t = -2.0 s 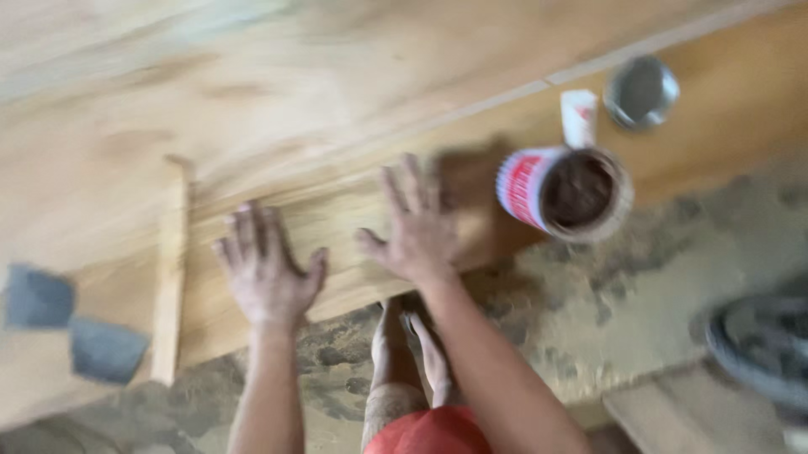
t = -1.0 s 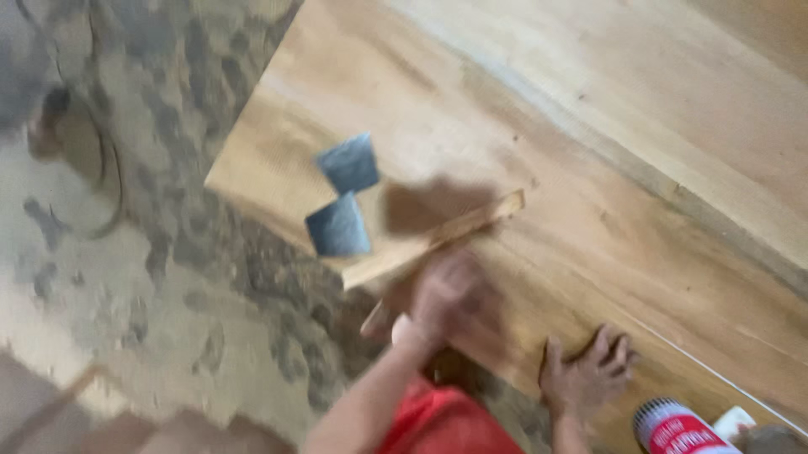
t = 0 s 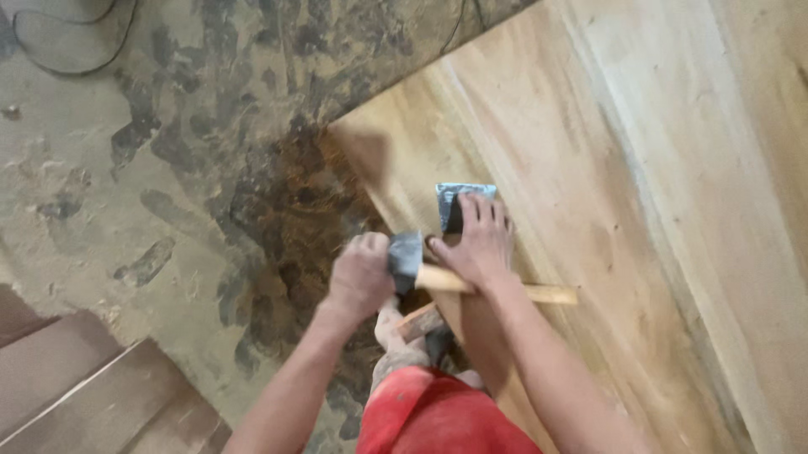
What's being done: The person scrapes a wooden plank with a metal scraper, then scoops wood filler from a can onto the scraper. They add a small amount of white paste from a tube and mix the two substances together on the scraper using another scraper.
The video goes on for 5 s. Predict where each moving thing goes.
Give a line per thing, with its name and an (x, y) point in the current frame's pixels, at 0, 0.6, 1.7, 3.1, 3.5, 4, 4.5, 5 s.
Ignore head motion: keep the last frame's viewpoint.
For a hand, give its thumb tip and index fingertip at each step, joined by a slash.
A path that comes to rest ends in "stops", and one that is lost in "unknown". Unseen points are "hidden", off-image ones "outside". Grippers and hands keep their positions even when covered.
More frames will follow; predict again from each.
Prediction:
small metal scraper: (404, 259) (365, 264) (375, 315) (516, 416) (513, 410) (506, 406) (505, 405) (511, 411)
wide metal scraper: (462, 204) (471, 198) (447, 273) hidden hidden hidden hidden hidden
flat wooden stick: (499, 288) (497, 314) (521, 335) stops
left hand: (385, 261)/(381, 249) (381, 278)/(371, 252) (377, 343)/(406, 284) (510, 407)/(503, 391) (506, 407)/(495, 395) (493, 413)/(483, 401) (498, 399)/(476, 397) (507, 414)/(494, 407)
right hand: (432, 242)/(464, 192) (459, 313)/(460, 291) (449, 293)/(454, 272) outside/(519, 424) outside/(510, 422) (512, 448)/(518, 418) (506, 440)/(520, 408) (506, 433)/(523, 408)

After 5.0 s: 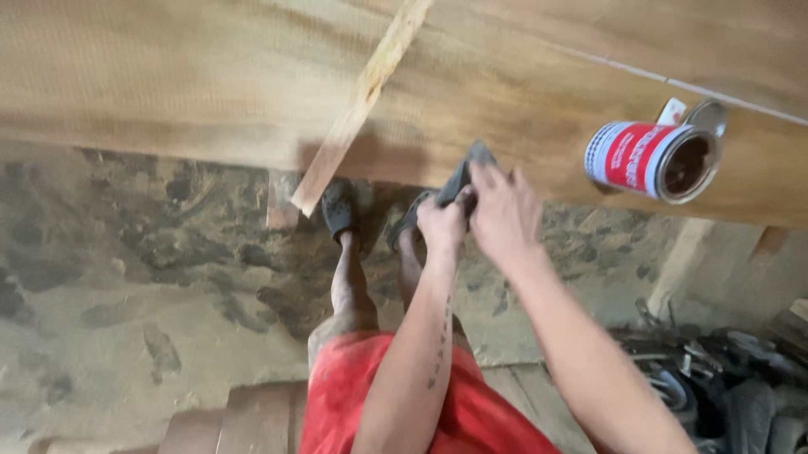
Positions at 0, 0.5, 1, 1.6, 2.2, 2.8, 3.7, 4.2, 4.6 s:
small metal scraper: (462, 177) (464, 179) (467, 178) (454, 183) (451, 178) (440, 191) (456, 229) (434, 217) (440, 153)
wide metal scraper: hidden hidden hidden hidden (484, 172) (455, 167) (467, 284) (516, 252) (471, 182)
left hand: (469, 182)/(460, 187) (473, 184)/(458, 190) (472, 183)/(457, 191) (468, 194)/(464, 179) (452, 185)/(444, 183) (440, 197)/(423, 184) (428, 251)/(430, 222) (445, 237)/(443, 217) (445, 172)/(440, 170)
right hand: (480, 199)/(475, 161) (490, 198)/(482, 159) (500, 196)/(486, 155) (500, 202)/(477, 170) (497, 204)/(465, 172) (477, 164)/(444, 141) (463, 295)/(454, 269) (512, 258)/(504, 231) (494, 202)/(465, 185)

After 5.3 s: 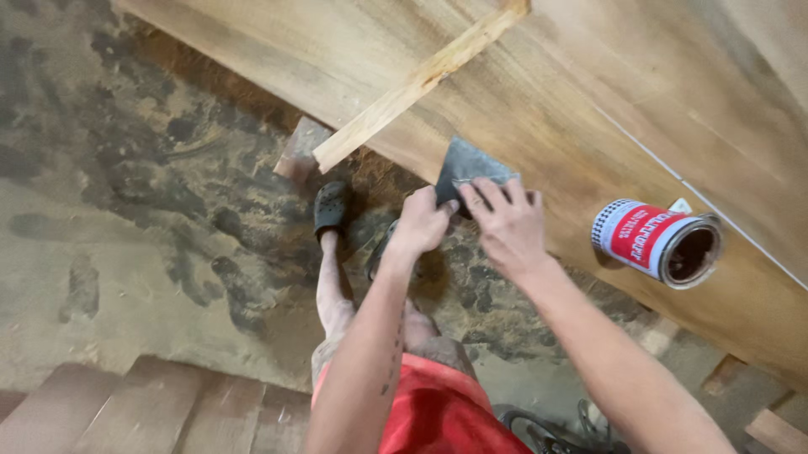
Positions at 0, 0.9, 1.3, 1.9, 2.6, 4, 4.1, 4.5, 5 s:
small metal scraper: (470, 172) hidden hidden hidden (479, 180) (456, 215) (405, 255) (375, 268) (503, 341)
wide metal scraper: (490, 184) hidden hidden hidden hidden (501, 156) (522, 184) (511, 280) (507, 273)
left hand: (459, 200)/(458, 204) (378, 112)/(378, 133) unknown
right hand: (487, 218)/(467, 189) (388, 112)/(365, 71) unknown

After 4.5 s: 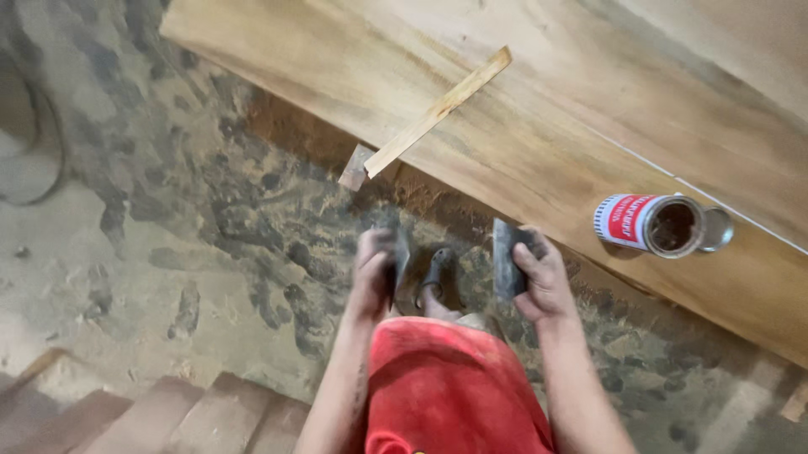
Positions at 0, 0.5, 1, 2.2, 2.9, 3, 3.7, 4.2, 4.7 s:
small metal scraper: (400, 259) (487, 285) (491, 291) (484, 246) (447, 220) (442, 226) (483, 193) (492, 196) (491, 196)
wide metal scraper: (509, 259) (499, 246) (562, 281) (520, 268) (518, 257) (532, 270) (520, 209) (522, 210) (509, 189)
left hand: (391, 261)/(391, 241) (503, 325)/(492, 259) (497, 346)/(504, 245) (494, 282)/(524, 212) (448, 210)/(457, 171) (449, 236)/(455, 198) (481, 194)/(464, 188) (486, 210)/(472, 212) (485, 211)/(475, 210)
right hand: (518, 244)/(516, 232) (511, 225)/(496, 226) (561, 259)/(548, 241) (522, 251)/(521, 250) (534, 272)/(543, 256) (541, 277)/(556, 255) (538, 240)/(522, 212) (524, 234)/(504, 211) (526, 218)/(503, 189)

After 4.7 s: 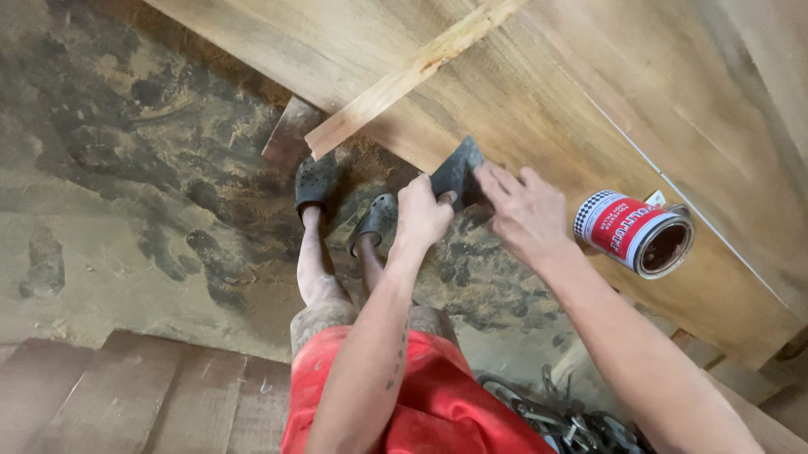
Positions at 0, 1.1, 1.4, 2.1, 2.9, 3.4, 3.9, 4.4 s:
small metal scraper: (458, 172) (456, 173) (453, 172) (453, 172) (432, 210) (385, 234) (475, 189) (449, 175)
wide metal scraper: (486, 174) (479, 184) (475, 176) (491, 158) (469, 215) (455, 253) (475, 217) (493, 184)
left hand: (451, 190)/(437, 185) (440, 184)/(436, 186) (444, 183)/(438, 185) (455, 191)/(439, 194) (419, 218)/(403, 186) (373, 210)/(382, 193) (434, 185)/(460, 205) (437, 178)/(423, 182)
right hand: (501, 212)/(479, 174) (481, 228)/(464, 189) (481, 221)/(460, 185) (499, 203)/(478, 163) (510, 163)/(491, 122) (452, 267)/(436, 237) (486, 233)/(468, 193) (495, 217)/(473, 180)

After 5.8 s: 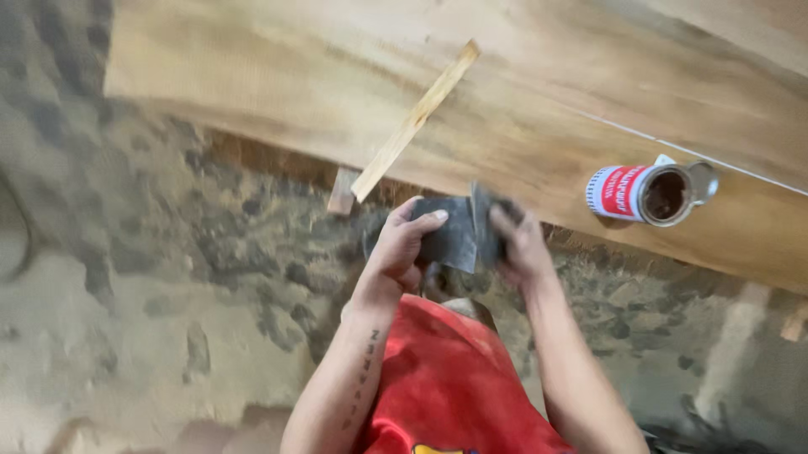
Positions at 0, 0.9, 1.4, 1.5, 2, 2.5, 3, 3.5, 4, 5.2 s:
small metal scraper: (444, 232) (494, 247) (507, 189) (496, 155) (552, 168) (547, 162) (547, 162) (547, 162) hidden hidden
wide metal scraper: (487, 227) (500, 236) (498, 250) (491, 288) (668, 214) (603, 225) (626, 162) (558, 146) (637, 173) outside
flat wooden stick: (415, 121) (415, 121) (415, 121) (415, 121) (415, 121) (409, 113) (507, 74) (609, 52) outside (755, 202)
left hand: (439, 215)/(439, 205) (468, 223)/(468, 212) (462, 174)/(447, 159) (452, 141)/(436, 132) (492, 184)/(477, 173) (364, 180)/(358, 172) (518, 146)/(516, 132) (609, 158)/(598, 158) (645, 188)/(631, 158) outside
right hand: (488, 224)/(485, 209) (509, 231)/(499, 229) (507, 252)/(515, 236) (506, 270)/(514, 249) (683, 217)/(682, 210) (617, 231)/(616, 216) (636, 184)/(641, 167) (708, 162)/(735, 135) outside (724, 160)/(704, 155)

